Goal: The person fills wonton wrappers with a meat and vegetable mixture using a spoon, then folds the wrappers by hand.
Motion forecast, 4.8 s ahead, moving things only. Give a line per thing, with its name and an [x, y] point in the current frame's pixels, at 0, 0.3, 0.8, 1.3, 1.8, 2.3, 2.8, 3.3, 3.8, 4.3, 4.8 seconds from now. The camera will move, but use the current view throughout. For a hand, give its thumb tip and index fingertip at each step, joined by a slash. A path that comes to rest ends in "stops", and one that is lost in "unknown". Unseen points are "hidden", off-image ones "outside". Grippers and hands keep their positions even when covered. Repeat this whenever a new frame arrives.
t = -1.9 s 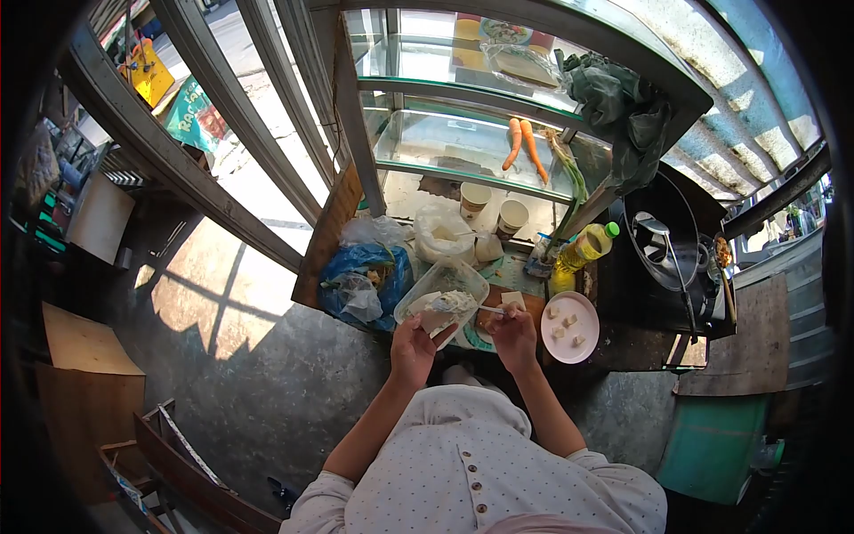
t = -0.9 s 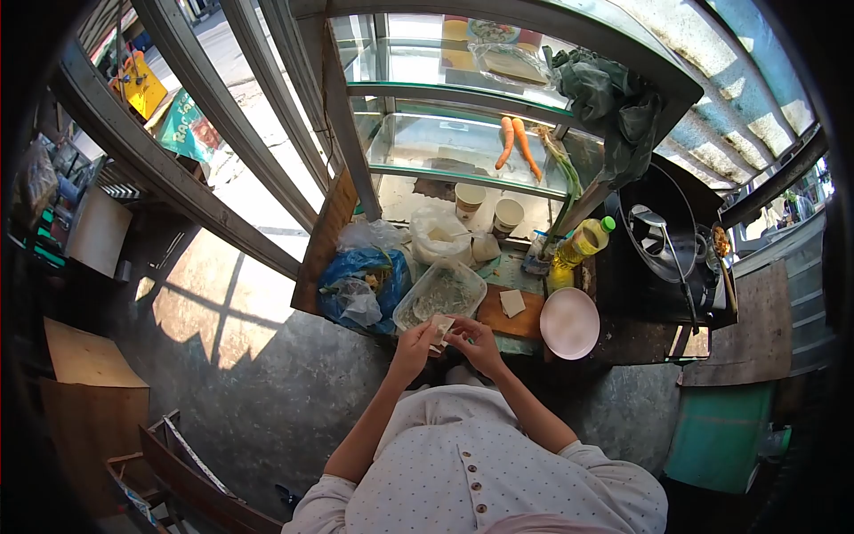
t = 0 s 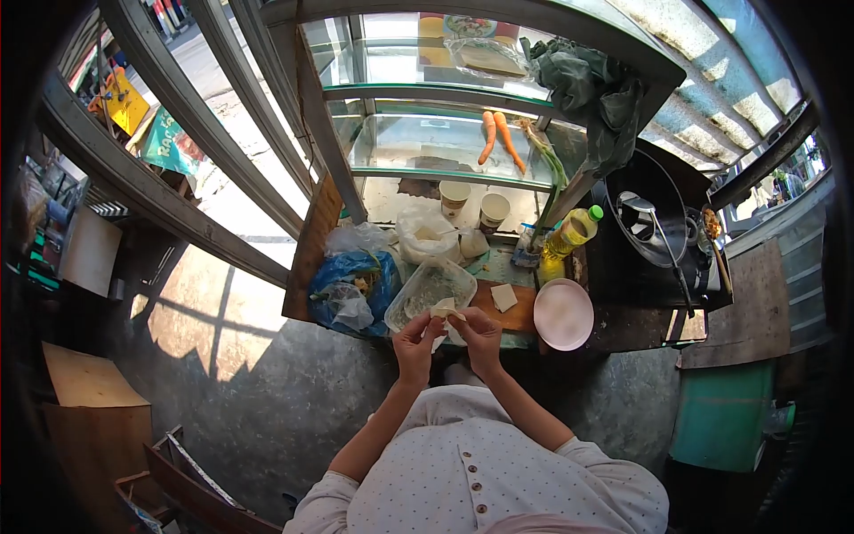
square wonton wrapper: [446, 311] [450, 319] [454, 330] [464, 333] [563, 306] [552, 293] stops
left hand: [437, 322]/[438, 309] [444, 331]/[442, 318] [447, 335]/[449, 327] [461, 336]/[458, 329] [454, 331]/[455, 320] [425, 333]/[429, 326] [417, 336]/[422, 328] unknown
right hand: [452, 321]/[451, 316] [457, 327]/[457, 318] [460, 332]/[462, 324] [468, 336]/[468, 327] [567, 308]/[573, 306] [508, 309]/[519, 303] [513, 294]/[517, 294] [513, 298]/[514, 295] stops

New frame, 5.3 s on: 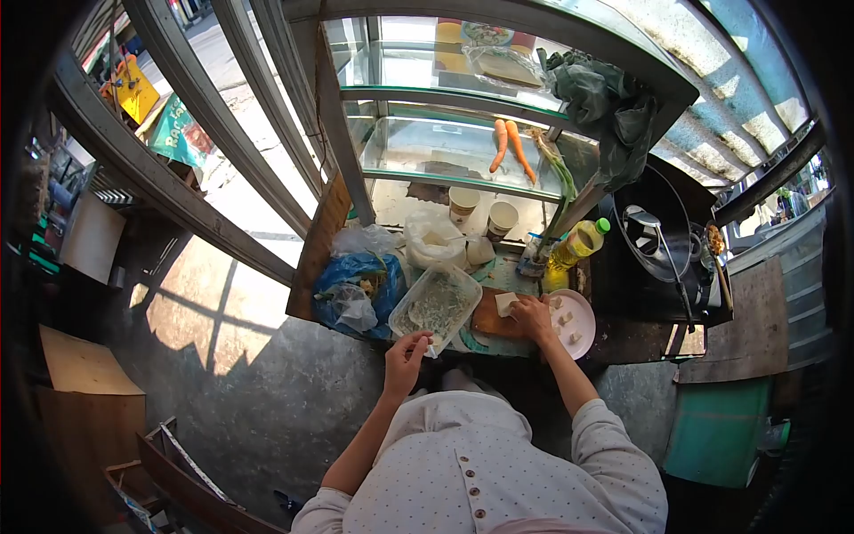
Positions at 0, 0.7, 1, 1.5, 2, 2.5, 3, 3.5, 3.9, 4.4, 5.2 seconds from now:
metal spoon: [438, 330] [438, 330] [427, 335] [431, 334] [428, 339] [443, 328] [447, 312] [470, 314] [470, 316] [469, 319] [437, 332]
square wonton wrapper: [506, 304] [447, 341] [413, 361] hidden hidden hidden [408, 318] [434, 311] [435, 313] [432, 319] [420, 324]
left hand: [423, 340]/[429, 334] [444, 343]/[447, 335] [421, 362]/[420, 359] [427, 382]/[428, 377] [429, 383]/[429, 380] [426, 379]/[427, 376] [396, 313]/[408, 308] [416, 309]/[428, 306] [416, 308]/[430, 304] [412, 314]/[425, 306] [403, 317]/[416, 310]
right hand: [514, 314]/[515, 309] [457, 338]/[456, 333] [432, 339]/[426, 335] [438, 325]/[439, 325] [431, 334]/[433, 338] [463, 317]/[453, 320] [493, 308]/[472, 316] [511, 315]/[505, 323] [510, 318]/[506, 328] [510, 321]/[506, 331] [441, 343]/[440, 326]

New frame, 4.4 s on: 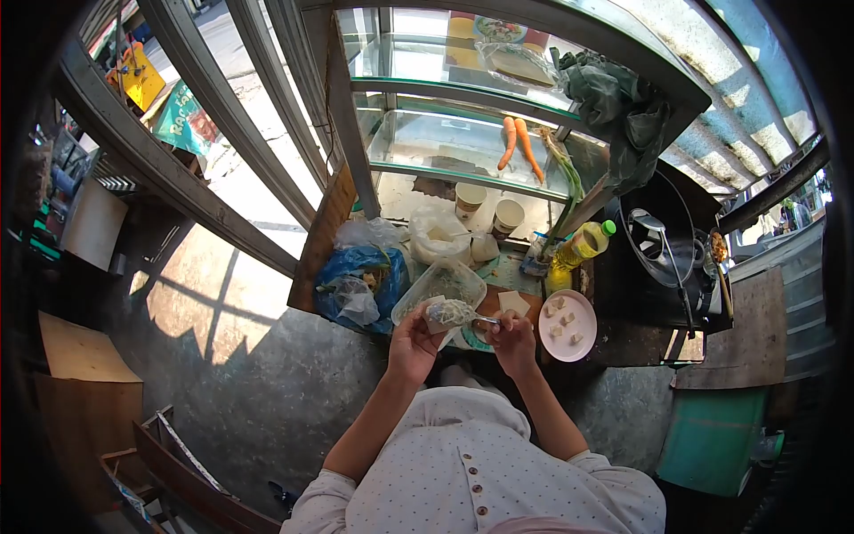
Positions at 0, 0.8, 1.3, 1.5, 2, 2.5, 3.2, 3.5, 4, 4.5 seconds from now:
metal spoon: [474, 316] [440, 328] hidden hidden hidden hidden hidden hidden hidden hidden
square wonton wrapper: [439, 316] [425, 319] [436, 322] [441, 320] [445, 325] [459, 311] [459, 310] [458, 314] [465, 324] [481, 324]
left hand: [416, 310]/[430, 302] [406, 313]/[420, 305] [424, 314]/[433, 309] [427, 313]/[436, 307] [435, 319]/[443, 313] [450, 328]/[450, 309] [453, 325]/[453, 309] [450, 326]/[451, 312] [456, 334]/[455, 321] [474, 332]/[476, 319]
right hand: [515, 320]/[509, 330] [444, 340]/[443, 323] [446, 333]/[447, 318] [445, 334]/[449, 319] [451, 334]/[453, 323] [468, 318]/[463, 314] [464, 321]/[463, 312] [462, 327]/[463, 317] [464, 331]/[470, 323] [484, 330]/[486, 318]

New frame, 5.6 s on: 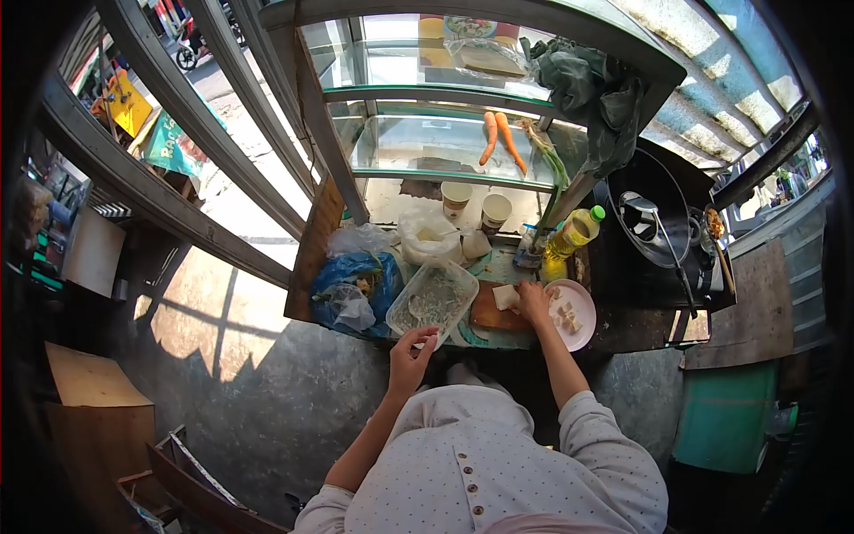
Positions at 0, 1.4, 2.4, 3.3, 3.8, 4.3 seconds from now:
metal spoon: hidden [430, 333] [446, 311] [457, 307] [463, 298] [438, 319]
square wonton wrapper: [506, 296] hidden [405, 363] [417, 312] [414, 313] [408, 314]
left hand: [435, 339]/[437, 329] [428, 377]/[430, 370] [409, 359]/[411, 353] [399, 311]/[414, 305] [393, 310]/[406, 301] [388, 311]/[403, 305]
right hand: [513, 306]/[519, 286] [434, 324]/[436, 322] [477, 302]/[464, 308] [499, 302]/[494, 310] [507, 295]/[503, 302] [442, 340]/[438, 327]

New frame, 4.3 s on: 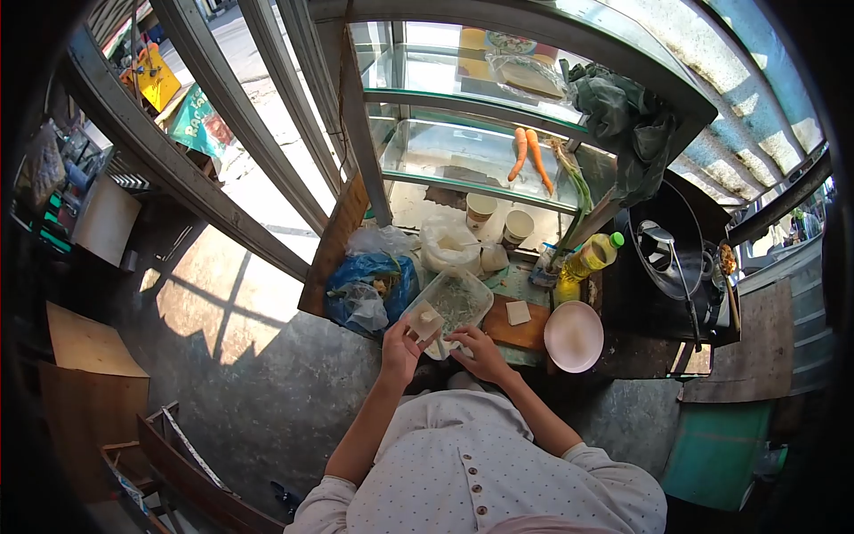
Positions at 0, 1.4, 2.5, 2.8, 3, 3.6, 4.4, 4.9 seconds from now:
square wonton wrapper: [424, 320] [454, 324] [462, 333] [475, 337] [484, 344] [564, 338] hidden hidden
left hand: [405, 316]/[421, 312] [445, 338]/[443, 325] [455, 340]/[456, 330] [467, 344]/[469, 334] [478, 350]/[481, 340] [463, 348]/[466, 338] [438, 356]/[441, 348] [439, 351]/[443, 345]
right hand: [455, 350]/[452, 336] [460, 333]/[459, 329] [467, 339]/[466, 334] [480, 343]/[478, 337] [491, 348]/[491, 343] [557, 338]/[560, 332] [514, 318]/[525, 303] [522, 307]/[525, 303]

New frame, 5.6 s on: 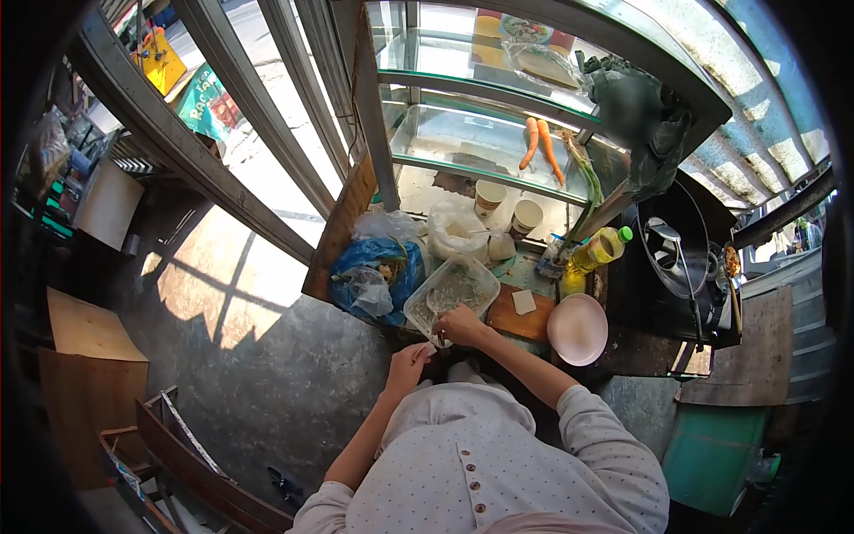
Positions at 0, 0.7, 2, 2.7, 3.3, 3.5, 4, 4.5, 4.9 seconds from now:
metal spoon: [439, 330] [449, 331] [472, 306] [480, 310] [484, 310] [484, 310] [494, 300] hidden hidden
square wonton wrapper: [424, 352] hidden [427, 304] [443, 307] [445, 305] [444, 308] [416, 312] [455, 327] [468, 331]
left hand: [428, 351]/[431, 349] [442, 378]/[444, 372] [412, 306]/[427, 302] [421, 311]/[434, 309] [424, 311]/[440, 303] [422, 313]/[438, 305] [396, 316]/[412, 309] [438, 322]/[449, 323] [450, 329]/[455, 321]
right hand: [442, 332]/[436, 329] [454, 325]/[458, 325] [519, 309]/[508, 317] [525, 312]/[520, 323] [527, 316]/[522, 324] [529, 315]/[523, 325] [527, 311]/[520, 316] [458, 335]/[450, 321] [473, 336]/[467, 322]

